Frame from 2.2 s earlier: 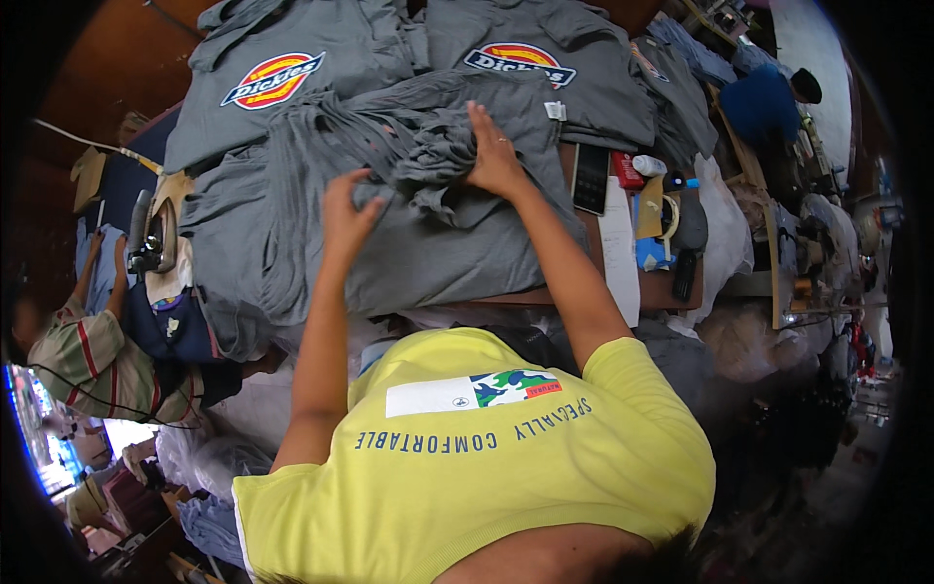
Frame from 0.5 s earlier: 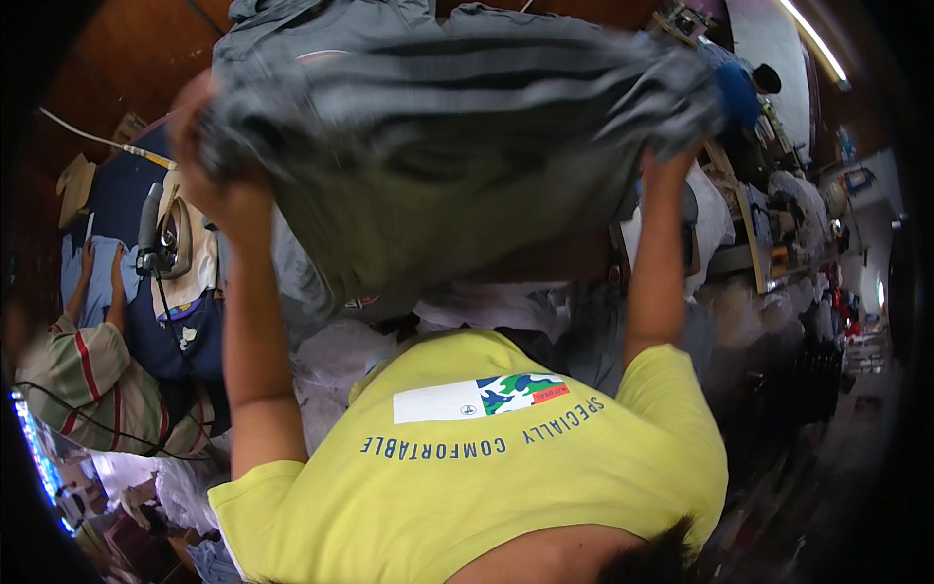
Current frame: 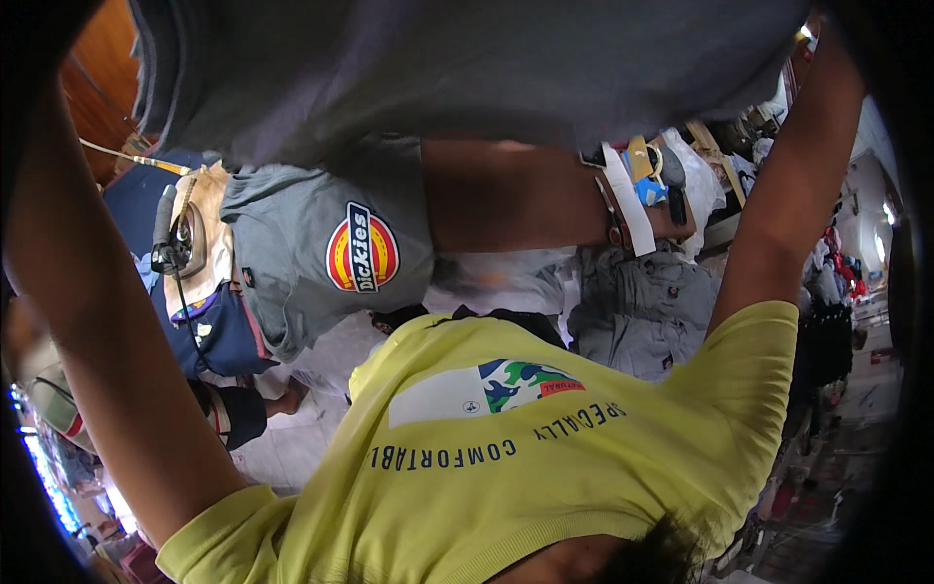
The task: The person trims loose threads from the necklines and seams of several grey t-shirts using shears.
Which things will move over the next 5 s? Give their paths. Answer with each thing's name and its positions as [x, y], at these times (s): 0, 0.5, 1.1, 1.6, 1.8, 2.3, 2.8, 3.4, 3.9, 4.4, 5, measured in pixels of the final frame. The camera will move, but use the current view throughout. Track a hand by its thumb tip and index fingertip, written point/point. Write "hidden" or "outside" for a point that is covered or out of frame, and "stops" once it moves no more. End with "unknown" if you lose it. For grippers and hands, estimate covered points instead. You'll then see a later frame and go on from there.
grey Dickies tank top: hidden hidden [457, 190] [460, 179] [459, 193] [487, 166] [460, 194] [451, 211] [461, 208] [460, 193] [463, 154]
stack of grey tank tops: [452, 66] [448, 174] hidden hidden hidden hidden hidden hidden hidden hidden [573, 190]
right hand: outside outside [561, 173]/[572, 167] [581, 157]/[586, 157] [576, 171]/[579, 165] [675, 125]/[672, 117] [592, 159]/[592, 148] [607, 233]/[609, 233] [609, 233]/[609, 227] [602, 240]/[603, 233] [599, 212]/[599, 202]

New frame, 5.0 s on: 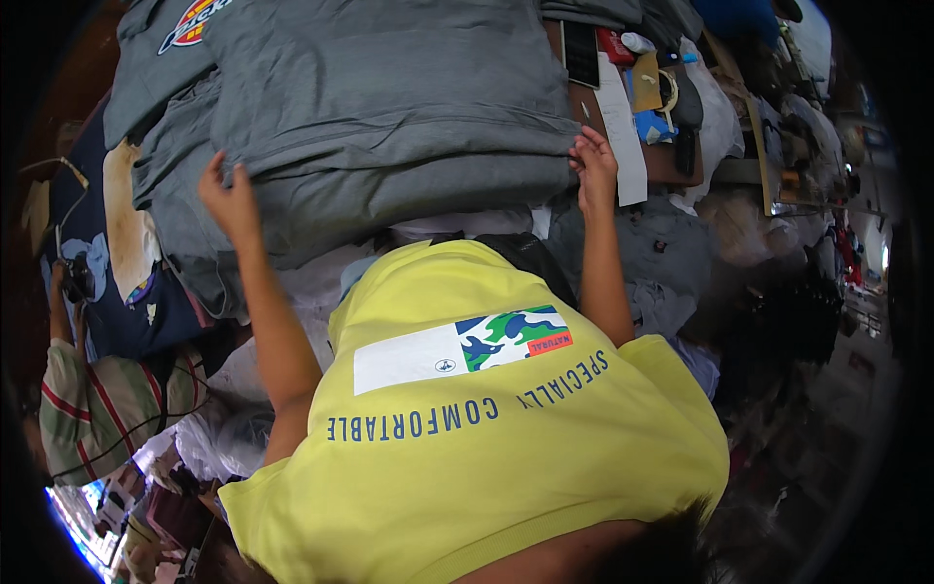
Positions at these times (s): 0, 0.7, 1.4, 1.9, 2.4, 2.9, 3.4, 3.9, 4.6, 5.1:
grey Dickies tank top: [394, 66] [425, 53] [390, 63] [404, 68] [404, 61] [402, 64] [402, 65] [401, 64] [357, 53] [369, 45]
shears with black and red handles: hidden hidden [593, 158] [536, 178] [513, 178] [509, 177] [503, 169] [501, 175] [577, 160] [621, 154]
left hand: [240, 162]/[229, 151] [377, 91]/[373, 86] [427, 158]/[414, 173] [456, 164]/[448, 157] [460, 160]/[452, 144] [464, 164]/[457, 147] [465, 166]/[457, 149] [469, 168]/[461, 151] [507, 191]/[497, 173] [416, 174]/[412, 136]
right hand: [580, 143]/[583, 129] [561, 159]/[564, 147] [594, 181]/[605, 157] [529, 194]/[532, 159] [515, 218]/[522, 171] [511, 218]/[519, 173] [499, 216]/[511, 166] [516, 210]/[514, 177] [603, 164]/[610, 137] [614, 139]/[595, 124]

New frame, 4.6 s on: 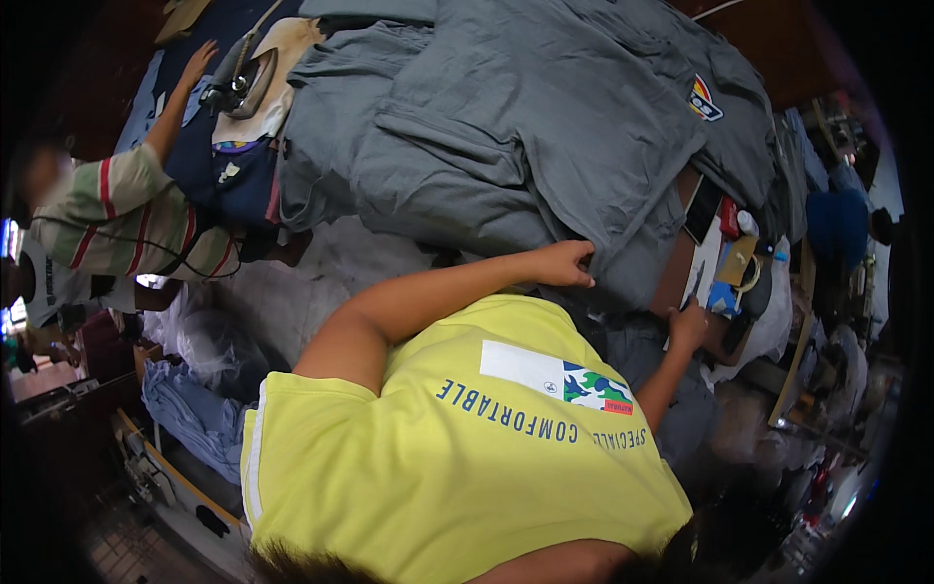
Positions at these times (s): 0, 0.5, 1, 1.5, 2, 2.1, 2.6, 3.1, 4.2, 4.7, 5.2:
grey Dickies tank top: [547, 102] [561, 103] [553, 123] [537, 120] [536, 120] [541, 124] [541, 142] [569, 133] [543, 189] [518, 215] [515, 185]
shears with black and red handles: [653, 294] [689, 310] stops
left hand: [593, 285]/[592, 266] [534, 227]/[550, 196] [382, 155]/[390, 140] [373, 124]/[389, 115] [372, 125]/[390, 104] [372, 143]/[389, 122] [464, 235]/[474, 216] [478, 164]/[470, 168] [444, 167]/[449, 150] [387, 199]/[396, 185] [399, 158]/[412, 147]
right hand: [669, 309]/[687, 291] [693, 292]/[686, 273] [679, 275]/[682, 265] [691, 270]/[692, 267] [688, 277]/[690, 275] [688, 281]/[690, 276] [654, 271]/[666, 268] [611, 293]/[609, 285] [575, 275]/[580, 259] [612, 286]/[616, 278] [590, 268]/[595, 257]

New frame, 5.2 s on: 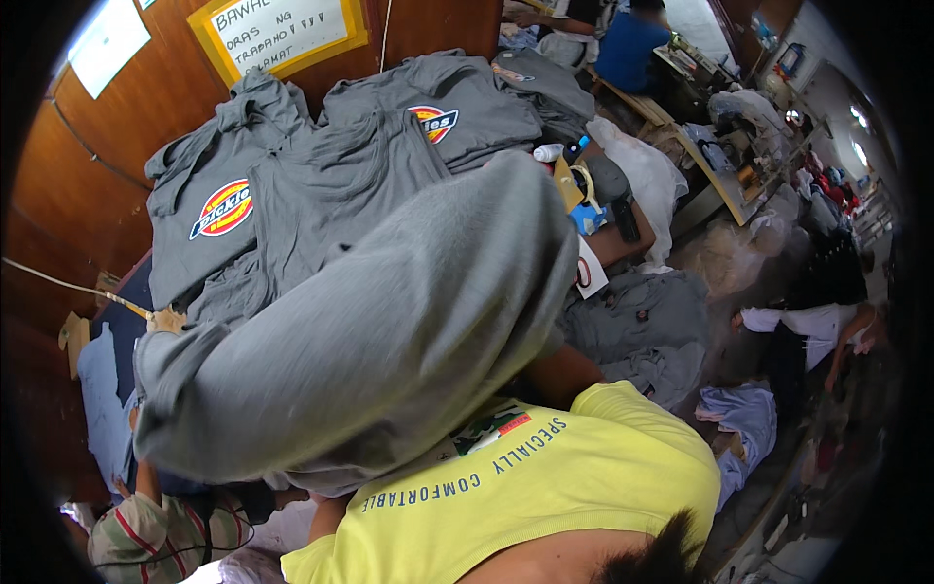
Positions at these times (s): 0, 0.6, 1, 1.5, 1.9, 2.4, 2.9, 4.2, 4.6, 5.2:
grey Dickies tank top: [372, 314] [391, 305] [355, 373] [375, 266] [397, 270] [381, 276] [401, 210] [380, 218] [354, 240] [371, 260]
left hand: [280, 368]/[283, 353] [361, 405]/[360, 401] [127, 442]/[127, 391] [281, 290]/[263, 268] [318, 363]/[317, 366] [365, 314]/[345, 292] [318, 301]/[336, 275] [61, 189]/[57, 157] [61, 186]/[59, 165] [48, 319]/[49, 297]
right hand: [487, 306]/[485, 296] [455, 362]/[438, 349] [549, 317]/[517, 310] [436, 207]/[432, 188] [494, 259]/[496, 245] [307, 309]/[299, 270] [518, 30]/outside unknown

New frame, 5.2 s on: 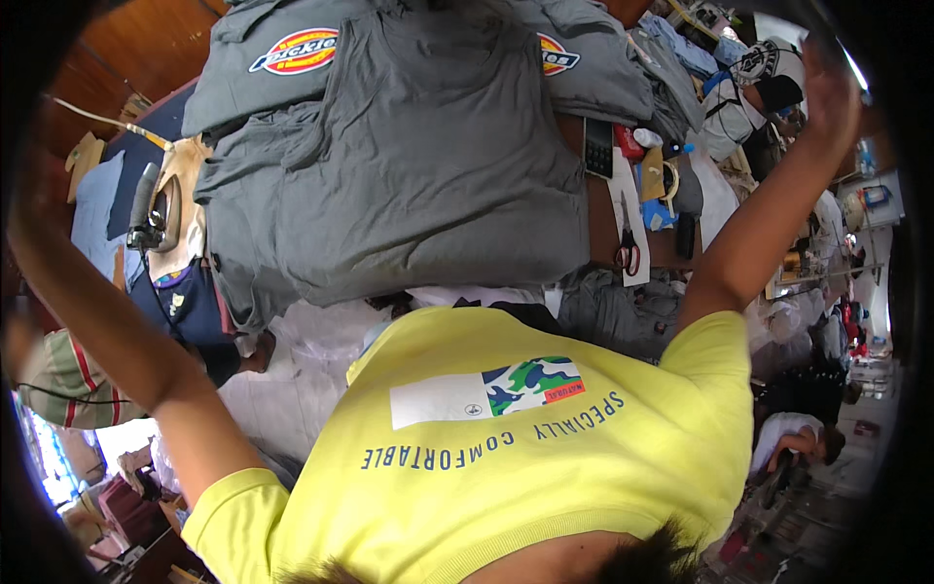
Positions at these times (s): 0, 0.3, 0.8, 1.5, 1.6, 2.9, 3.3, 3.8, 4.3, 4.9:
grey Dickies tank top: [438, 157] [435, 166] [428, 199] [445, 206] [440, 202] [438, 199] [439, 196] [429, 197] [441, 243] [445, 270]
left hand: [57, 116]/[68, 93] [246, 255]/[248, 237] [286, 275]/[275, 260] [277, 278]/[266, 261] [277, 279]/[267, 262] [284, 294]/[278, 299] [309, 185]/[299, 170] [276, 191]/[272, 190] [291, 240]/[282, 232] [333, 257]/[365, 257]
right hand: [838, 75]/[819, 48] [636, 221]/[640, 202] [610, 251]/[613, 240] [598, 257]/[607, 244] [594, 262]/[605, 243] [571, 310]/[573, 310] [557, 164]/[568, 154] [569, 177]/[578, 170] [567, 219]/[567, 217] [566, 245]/[514, 254]

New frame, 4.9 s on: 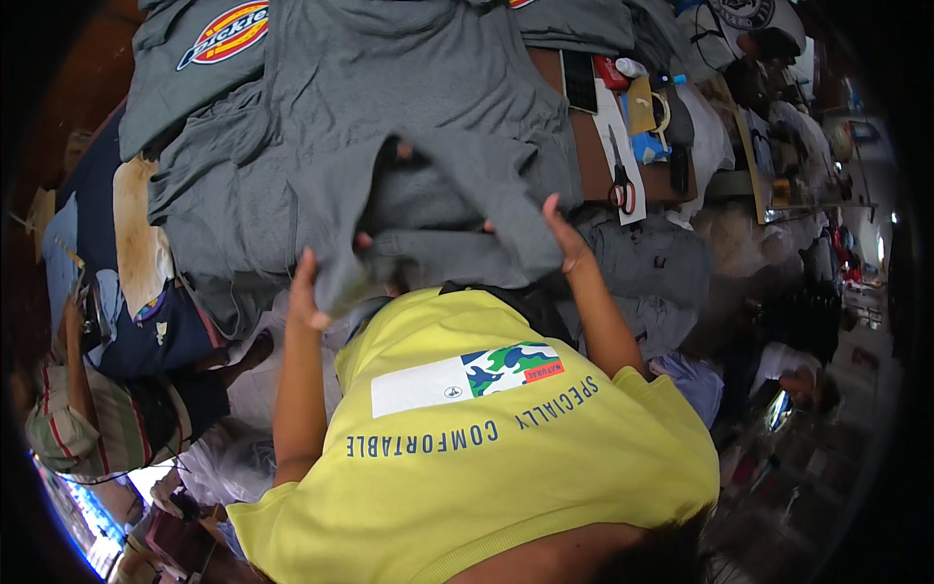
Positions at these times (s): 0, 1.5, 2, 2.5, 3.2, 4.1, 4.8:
grey Dickies tank top: [430, 234] [419, 195] [426, 197] [423, 205] [423, 206] [420, 218] [416, 210]
left hand: [308, 246]/[342, 237] [263, 87]/[288, 95] [265, 254]/[267, 247] [310, 282]/[302, 274] [303, 292]/[303, 274] [265, 298]/[258, 305] [280, 252]/[262, 242]
right hand: [560, 194]/[503, 206] [525, 49]/[492, 66] [575, 166]/[566, 164] [553, 234]/[556, 220] [548, 248]/[547, 233] [568, 247]/[575, 246] [563, 221]/[566, 210]

